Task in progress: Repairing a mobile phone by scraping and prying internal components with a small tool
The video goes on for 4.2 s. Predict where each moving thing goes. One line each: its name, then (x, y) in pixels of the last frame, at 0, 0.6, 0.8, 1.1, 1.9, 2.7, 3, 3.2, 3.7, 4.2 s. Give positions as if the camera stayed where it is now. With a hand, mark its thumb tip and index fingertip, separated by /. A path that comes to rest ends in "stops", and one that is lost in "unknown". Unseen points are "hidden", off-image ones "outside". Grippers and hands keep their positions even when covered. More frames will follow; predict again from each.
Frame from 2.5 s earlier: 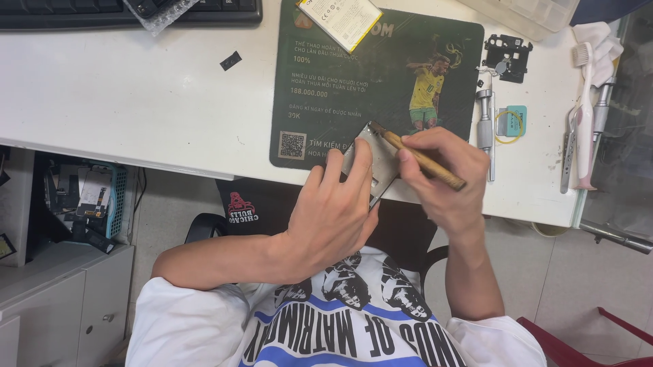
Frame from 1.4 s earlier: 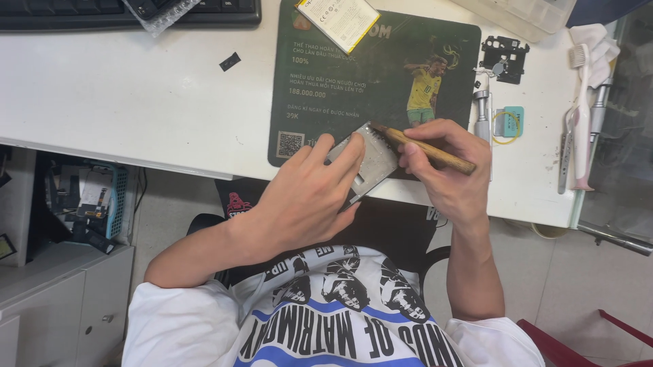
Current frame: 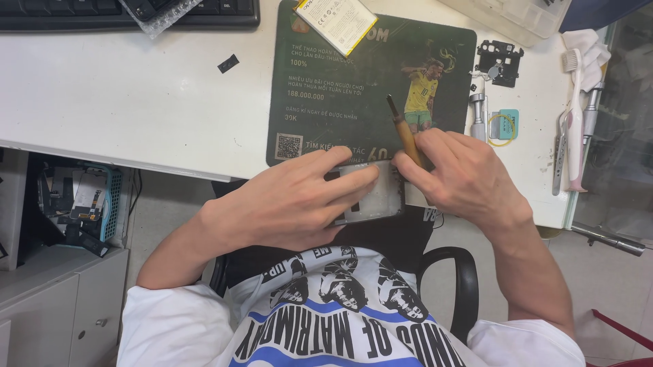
silver phone frame: (345, 195) (355, 181) (352, 175) (348, 178) (349, 162) stops
wooden-handled scraper tool: (407, 140) (482, 127) (458, 135) (426, 136) (475, 170) (450, 176) (448, 178) (448, 178) (444, 166) (446, 173)
left hand: (341, 227)/(350, 185) (343, 214)/(373, 167) (343, 207)/(373, 163) (351, 195)/(369, 165) (344, 183)/(371, 160) (353, 176)/(371, 158) (352, 177)/(371, 158) (350, 179)/(371, 159) stops
right hand: (425, 141)/(408, 157) (462, 128)/(455, 118) (428, 139)/(430, 131) (402, 142)/(406, 142) (484, 164)/(446, 140) (433, 162)/(435, 159) (431, 164)/(434, 162) (432, 165)/(434, 162) (423, 158)/(425, 153) (428, 157)/(428, 158)

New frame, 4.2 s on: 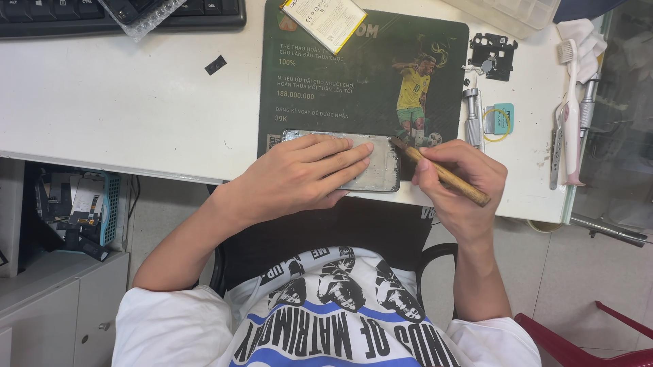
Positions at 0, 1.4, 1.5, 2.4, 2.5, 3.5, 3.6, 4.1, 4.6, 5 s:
wooden-handled scraper tool: (441, 171) (415, 174) (415, 173) (414, 175) (404, 173) (411, 172) (394, 172) stops
left hand: (342, 184)/(365, 161) (343, 181)/(366, 160) (342, 181)/(366, 160) (351, 193)/(363, 170) stops
right hand: (421, 155)/(421, 157) (398, 157)/(399, 159) (399, 156)/(399, 159) (397, 154)/(393, 159) (386, 154)/(384, 159) (390, 155)/(387, 158) (373, 155)/(371, 161) (371, 154)/(372, 162) (376, 153)/(371, 160) (377, 154)/(373, 159)

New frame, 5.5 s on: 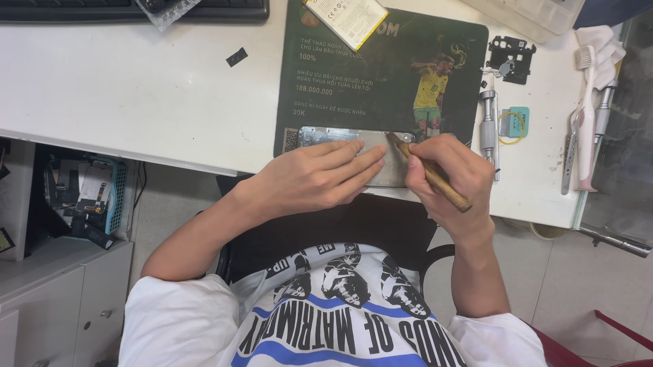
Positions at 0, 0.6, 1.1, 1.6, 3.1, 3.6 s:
wooden-handled scraper tool: (428, 171) (427, 170) (426, 170) (435, 177) (450, 177) (437, 183)
right hand: (412, 152)/(407, 160) (410, 150)/(406, 158) (411, 150)/(404, 156) (421, 156)/(418, 162) (438, 156)/(432, 159) (427, 161)/(423, 164)

